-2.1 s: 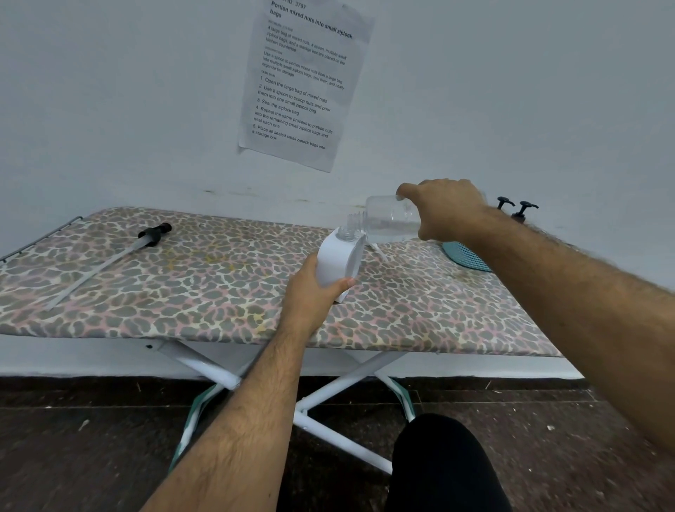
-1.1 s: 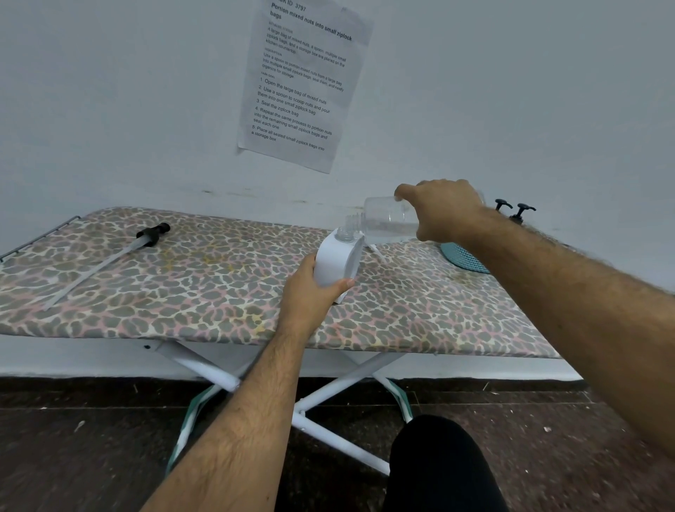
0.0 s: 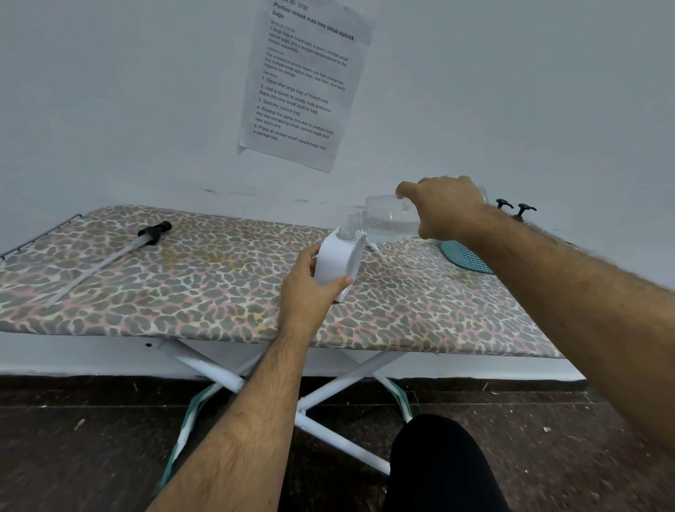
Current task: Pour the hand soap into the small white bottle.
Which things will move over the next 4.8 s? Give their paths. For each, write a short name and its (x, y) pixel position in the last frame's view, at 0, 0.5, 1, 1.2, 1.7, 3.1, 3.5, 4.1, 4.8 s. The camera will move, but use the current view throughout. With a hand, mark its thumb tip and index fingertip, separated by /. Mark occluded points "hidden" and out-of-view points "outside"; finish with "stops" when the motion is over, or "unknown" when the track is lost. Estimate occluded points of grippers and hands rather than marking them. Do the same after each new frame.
large clear soap bottle: (411, 215) (411, 215) (412, 214) (412, 213) (414, 212) (412, 207) (412, 206) (410, 202) (408, 196)
right hand: (426, 217)/(400, 187) (425, 218)/(400, 187) (427, 215)/(400, 185) (425, 216)/(400, 186) (427, 215)/(401, 185) (426, 206)/(399, 182) (426, 204)/(399, 181) (423, 201)/(394, 177) (423, 195)/(391, 175)

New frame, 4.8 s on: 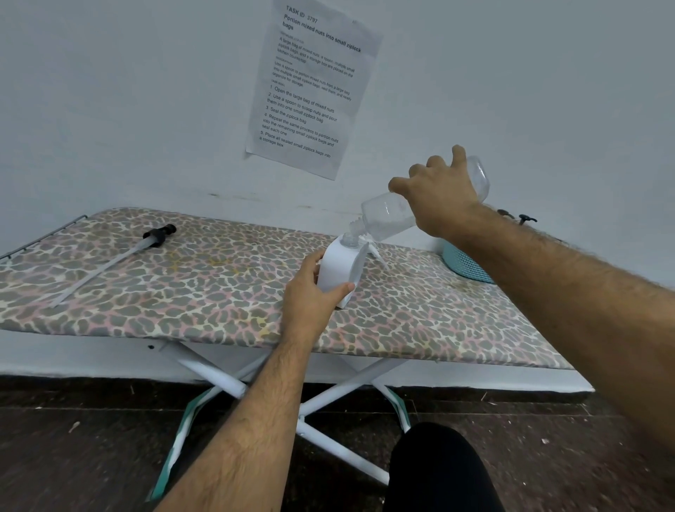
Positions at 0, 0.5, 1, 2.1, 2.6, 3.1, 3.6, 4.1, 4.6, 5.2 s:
large clear soap bottle: (411, 205) (411, 201) (410, 192) (396, 171) (394, 170) (391, 169) (384, 166) stops
right hand: (427, 204)/(395, 184) (424, 200)/(393, 184) (414, 195)/(385, 179) (395, 179)/(369, 175) (395, 179)/(368, 174) (391, 176)/(365, 176) (387, 175)/(363, 173) (384, 174)/(360, 173) stops

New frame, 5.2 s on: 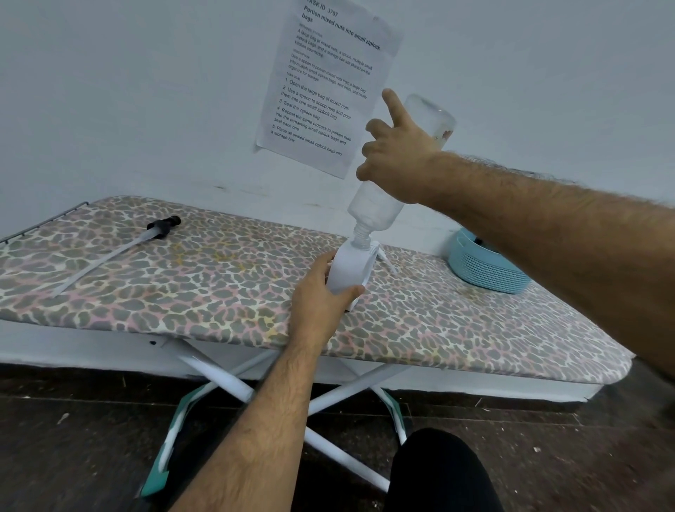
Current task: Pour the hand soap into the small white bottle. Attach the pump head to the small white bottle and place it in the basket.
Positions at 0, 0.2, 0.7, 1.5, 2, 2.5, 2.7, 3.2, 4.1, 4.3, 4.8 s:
large clear soap bottle: (401, 166) (409, 170) (425, 214) (475, 271) (496, 288) (498, 288) (503, 285) stops
white pump head: (383, 257) (383, 257) (383, 257) (383, 257) (383, 257) (383, 257) (383, 257) (383, 257) (374, 239) (371, 240) (394, 249)
right hand: (399, 175)/(375, 175) (406, 177)/(379, 173) (438, 221)/(412, 194) (461, 275)/(494, 259) (482, 292)/(520, 276) (483, 293)/(524, 274) (490, 283)/(557, 278) (427, 263)/(430, 257) (367, 239)/(382, 250) (369, 244)/(384, 254) (388, 241)/(391, 252)

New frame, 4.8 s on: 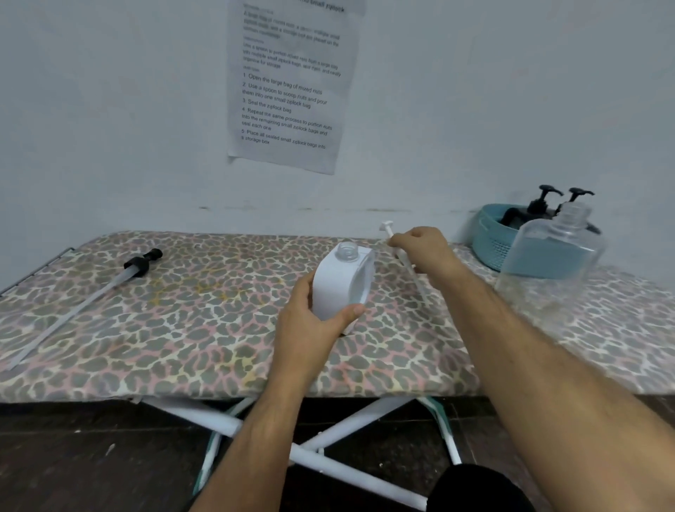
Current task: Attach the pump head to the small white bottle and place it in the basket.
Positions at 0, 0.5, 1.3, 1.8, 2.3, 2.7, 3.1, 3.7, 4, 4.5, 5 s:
white pump head: (399, 248) (411, 224) (378, 180) (357, 199) (351, 233) stops
left hand: (361, 303)/(325, 267) (353, 302)/(321, 275) (340, 291)/(308, 253) (341, 290)/(302, 253) (339, 291)/(304, 255) (338, 293)/(305, 256) (339, 295)/(307, 255) (340, 295)/(311, 256) stops
right hand: (389, 240)/(396, 251) (406, 214)/(407, 224) (375, 177)/(376, 196) (354, 201)/(354, 216) (351, 239)/(352, 248) (345, 244)/(342, 244) (333, 248)/(357, 244) (348, 244)/(356, 213) (343, 233)/(354, 208) (349, 238)/(362, 204) (349, 237)/(366, 202)

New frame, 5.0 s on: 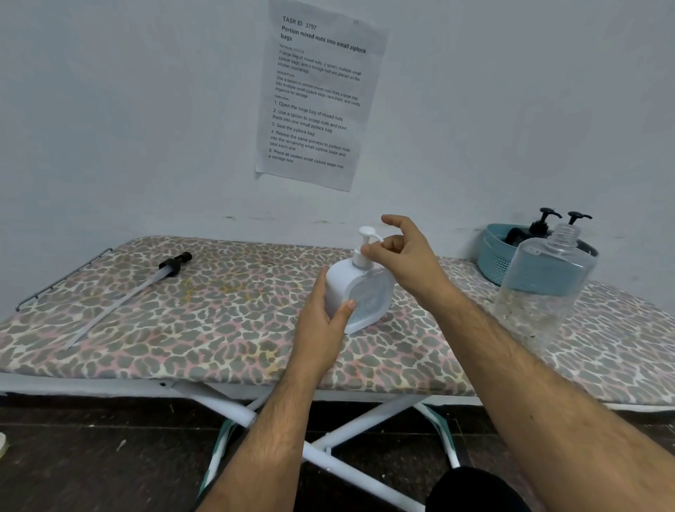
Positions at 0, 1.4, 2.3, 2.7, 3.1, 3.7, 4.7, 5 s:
small white bottle: (360, 295) (358, 295) (359, 296) (361, 296) (360, 295) (360, 296) (359, 294) (377, 263)
white pump head: (365, 245) (366, 244) (367, 245) (367, 246) (366, 245) (364, 247) (363, 243) (377, 210)
left hand: (356, 299)/(332, 265) (353, 299)/(330, 266) (355, 299)/(331, 264) (352, 299)/(328, 264) (354, 299)/(330, 263) (352, 300)/(331, 265) (352, 295)/(335, 263) (359, 256)/(357, 230)
right hand: (364, 248)/(379, 218) (355, 254)/(370, 220) (364, 260)/(372, 230) (361, 264)/(361, 259) (362, 262)/(356, 252) (355, 262)/(358, 257) (354, 258)/(357, 249) (398, 246)/(390, 222)

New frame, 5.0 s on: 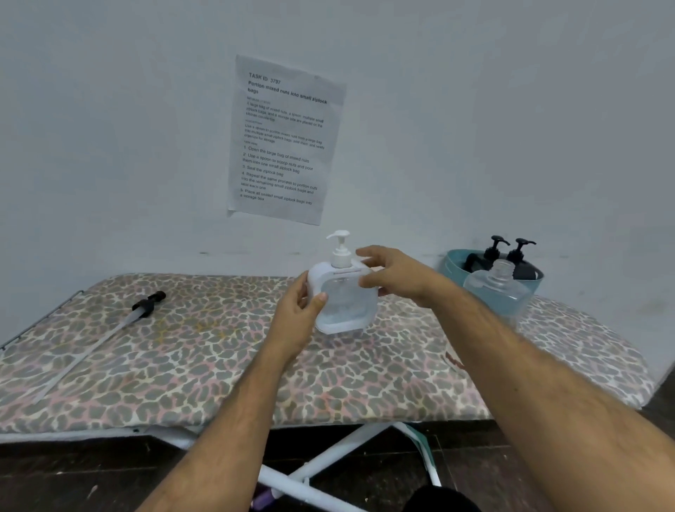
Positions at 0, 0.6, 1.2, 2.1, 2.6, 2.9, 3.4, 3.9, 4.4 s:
small white bottle: (343, 298) (434, 202) (473, 230) (473, 255) (471, 264) (472, 263) (472, 265) (473, 268) (479, 259)
white pump head: (341, 249) (450, 146) (482, 191) (474, 230) (472, 242) (472, 243) (475, 244) (477, 245) (481, 240)
left hand: (326, 292)/(322, 268) (411, 182)/(423, 168) (451, 211)/(451, 211) (462, 239)/(454, 239) (463, 253)/(452, 246) (465, 255)/(456, 246) (473, 261)/(465, 258) (475, 269)/(469, 256) (462, 260)/(461, 266)
right hand: (361, 281)/(354, 258) (460, 191)/(455, 184) (481, 222)/(489, 214) (466, 253)/(484, 252) (461, 260)/(484, 264) (463, 261)/(481, 263) (480, 268)/(485, 274) (482, 270)/(484, 275) (495, 259)/(493, 264)

